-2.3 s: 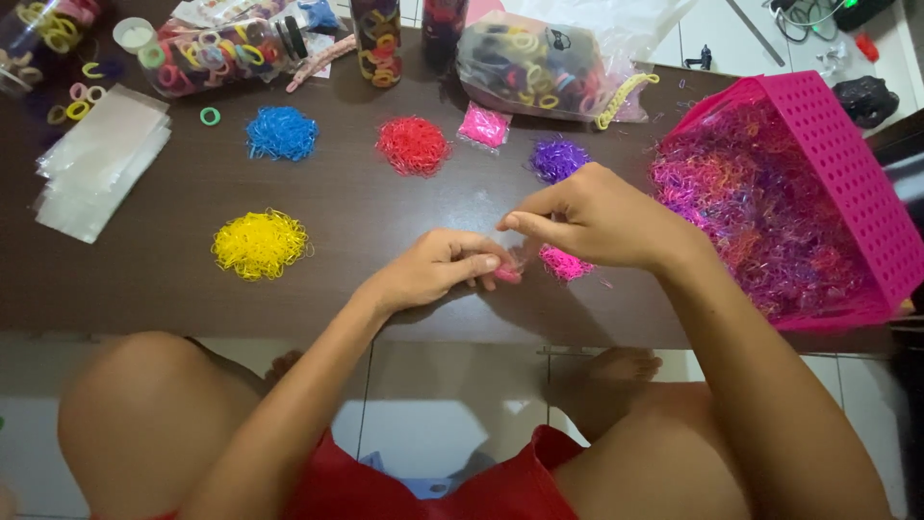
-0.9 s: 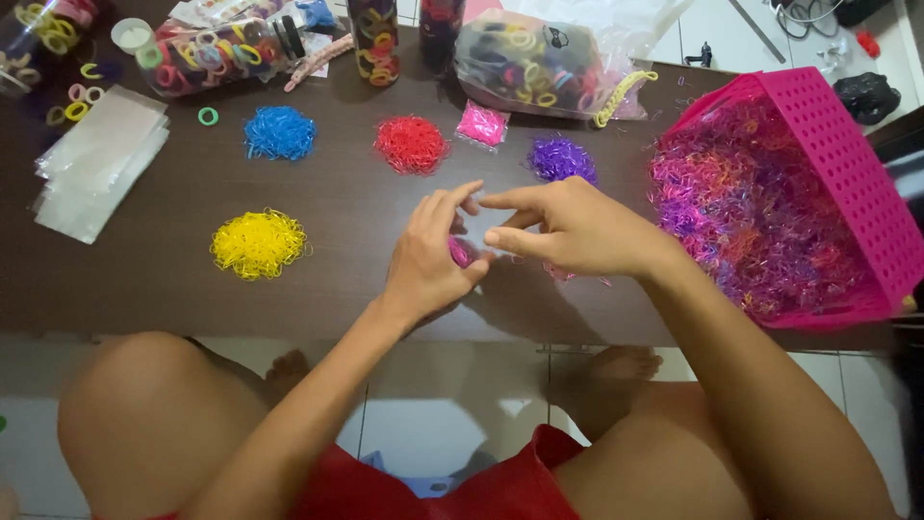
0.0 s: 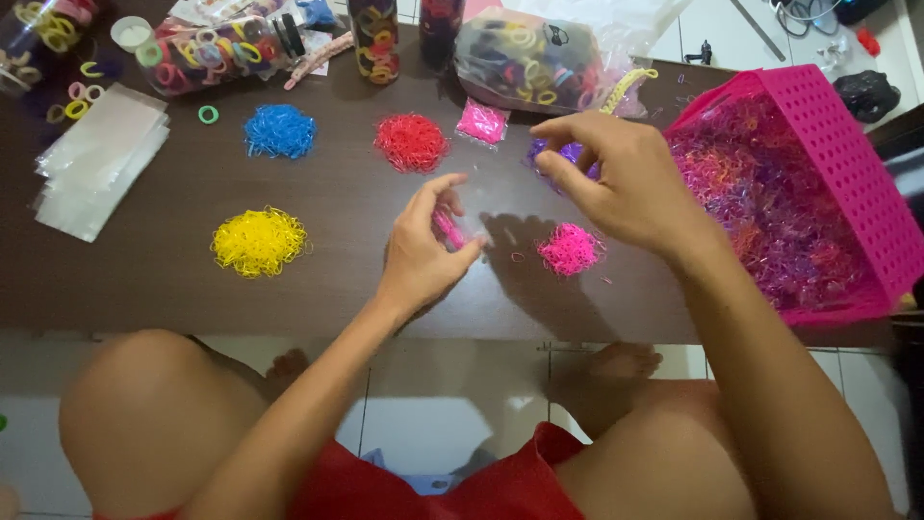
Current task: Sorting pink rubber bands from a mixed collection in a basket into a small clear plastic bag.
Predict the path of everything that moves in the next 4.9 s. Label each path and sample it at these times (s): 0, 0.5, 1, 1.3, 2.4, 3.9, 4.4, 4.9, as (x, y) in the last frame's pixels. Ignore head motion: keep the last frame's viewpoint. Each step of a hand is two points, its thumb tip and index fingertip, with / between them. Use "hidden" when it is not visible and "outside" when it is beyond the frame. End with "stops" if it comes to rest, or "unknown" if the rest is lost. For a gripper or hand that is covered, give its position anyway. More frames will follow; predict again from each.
left hand: (479, 246)/(463, 181) (477, 232)/(444, 168) (478, 236)/(449, 168) (478, 244)/(460, 176) (484, 243)/(474, 180) stops
right hand: (543, 164)/(537, 139) (552, 232)/(551, 224) (518, 260)/(527, 250) (525, 202)/(529, 207) (598, 205)/(586, 199) (601, 241)/(603, 230) (598, 237)/(596, 233) (614, 232)/(611, 229)

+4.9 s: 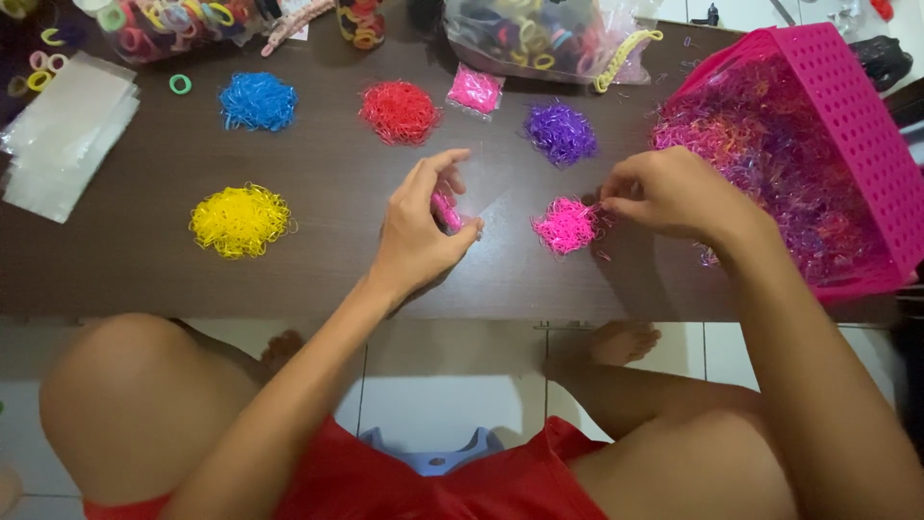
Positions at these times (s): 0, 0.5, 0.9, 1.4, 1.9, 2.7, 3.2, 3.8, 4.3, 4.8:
right hand: (616, 208)/(613, 205) (609, 212)/(622, 202) (610, 214)/(627, 201) (627, 213)/(621, 204) (627, 213)/(616, 209) (626, 164)/(622, 149) (627, 205)/(613, 196) (619, 220)/(613, 214) (627, 213)/(622, 205) (618, 204)/(614, 199)

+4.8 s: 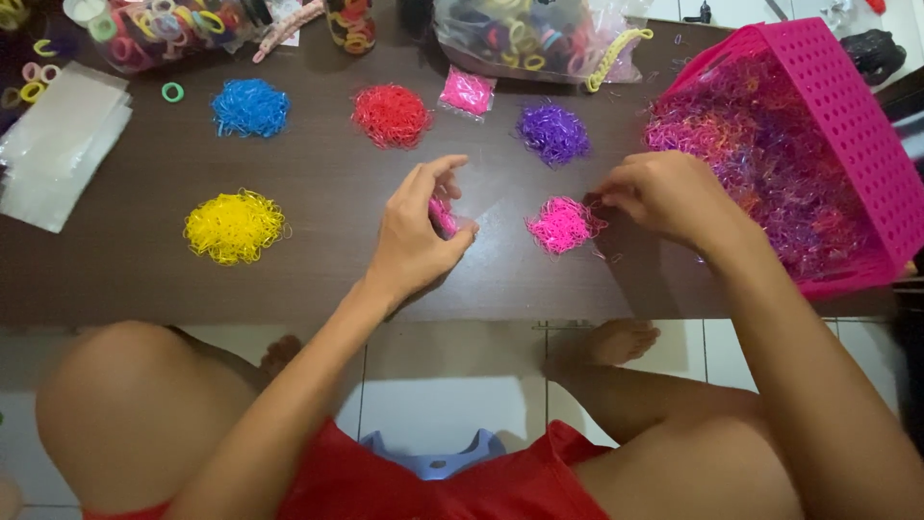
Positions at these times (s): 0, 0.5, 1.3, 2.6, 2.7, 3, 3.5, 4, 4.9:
right hand: (612, 202)/(608, 198) (604, 216)/(611, 207) (622, 238)/(610, 222) (516, 184)/(509, 181) (511, 178)/(507, 173) (533, 151)/(521, 143) (643, 247)/(615, 232) (627, 258)/(624, 255) (600, 272)/(615, 257)

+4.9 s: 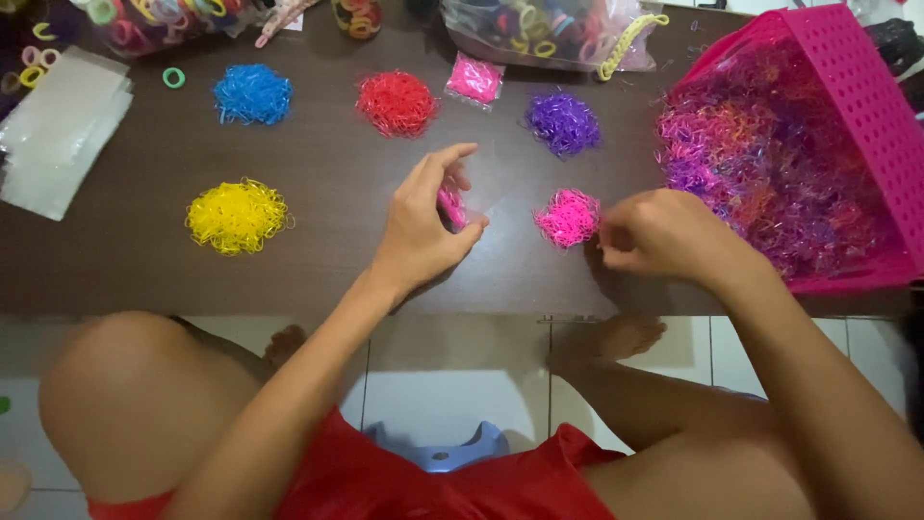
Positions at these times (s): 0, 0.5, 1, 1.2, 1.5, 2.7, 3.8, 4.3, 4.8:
small clear plastic bag of pink rubber bands: (458, 204) (456, 207) (459, 206) (458, 201) (471, 181) (480, 200) (480, 191) (481, 187) (475, 180)
left hand: (482, 223)/(473, 148) (477, 223)/(477, 149) (480, 222)/(475, 147) (482, 224)/(469, 144) (452, 181)/(439, 117) (485, 208)/(494, 179) (480, 196)/(490, 178) (482, 207)/(487, 180) (484, 206)/(489, 177)
right hand: (607, 263)/(622, 248) (531, 174)/(534, 170) (504, 153)/(491, 174) (494, 189)/(499, 189) (520, 156)/(519, 171) (515, 183)/(507, 206) (516, 190)/(488, 198) (513, 178)/(492, 190) (496, 194)/(468, 177)

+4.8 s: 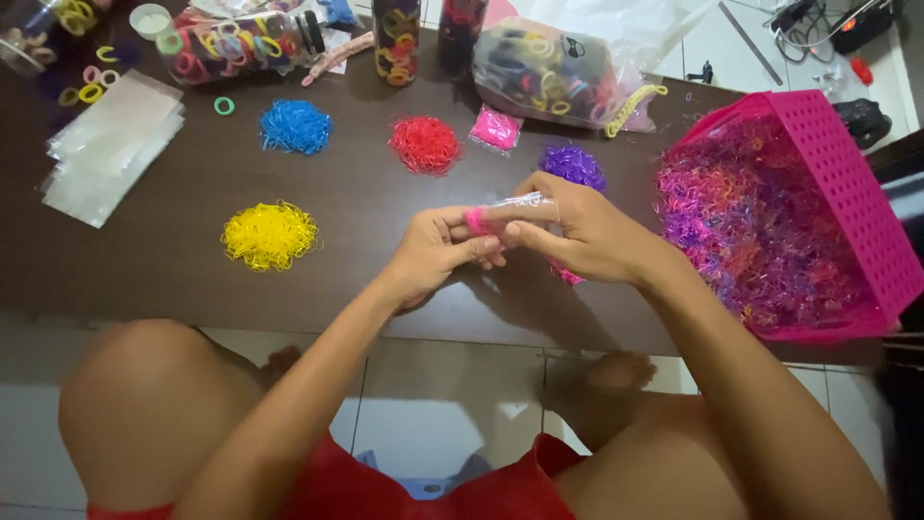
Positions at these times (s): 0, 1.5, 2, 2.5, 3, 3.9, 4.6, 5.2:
left hand: (497, 243)/(502, 217) (497, 260)/(502, 226) (497, 253)/(501, 224) (486, 215)/(493, 203) (488, 217)/(493, 205) (484, 218)/(490, 207) (476, 208)/(497, 208) (475, 207)/(494, 209)
right hand: (514, 233)/(488, 217) (516, 231)/(508, 245) (516, 226)/(507, 252) (541, 197)/(539, 192) (543, 223)/(524, 203) (543, 229)/(519, 209) (527, 200)/(502, 203) (522, 207)/(499, 196)

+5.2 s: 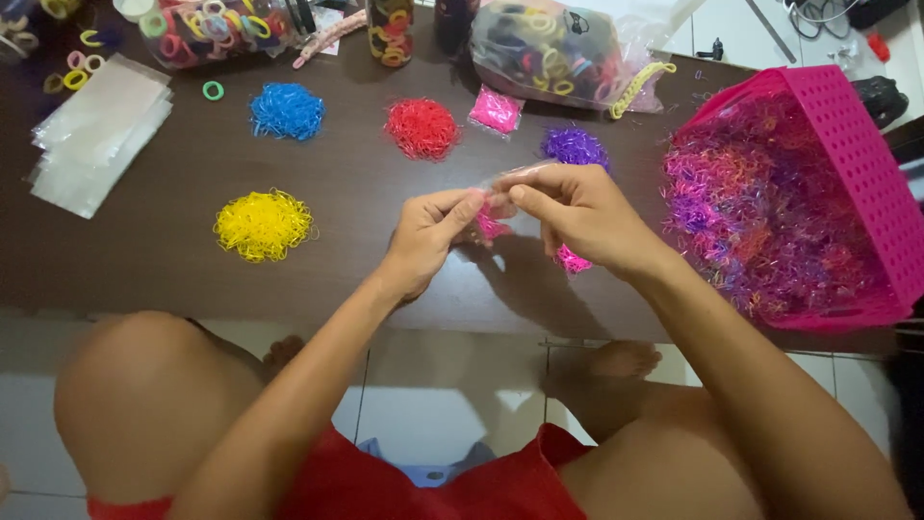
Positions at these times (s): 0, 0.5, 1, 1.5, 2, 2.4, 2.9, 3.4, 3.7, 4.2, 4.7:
small clear plastic bag of pink rubber bands: (495, 212) (495, 206) (490, 216) (485, 215) (485, 211) (484, 215) (483, 217) (491, 234) (502, 238) (491, 216) (493, 220)
left hand: (474, 194)/(494, 196) (471, 188)/(496, 189) (468, 193)/(492, 196) (466, 192)/(493, 198) (475, 196)/(496, 193) (478, 201)/(496, 197) (476, 201)/(491, 200) (485, 220)/(491, 214) (495, 227)/(496, 219) (485, 211)/(473, 188) (482, 211)/(470, 190)
right hand: (523, 194)/(498, 182) (527, 185)/(521, 178) (508, 206)/(488, 206) (514, 204)/(485, 216) (519, 200)/(480, 201) (514, 207)/(498, 227) (508, 207)/(496, 234) (503, 228)/(507, 249) (525, 208)/(528, 224) (500, 217)/(504, 205) (506, 213)/(505, 192)

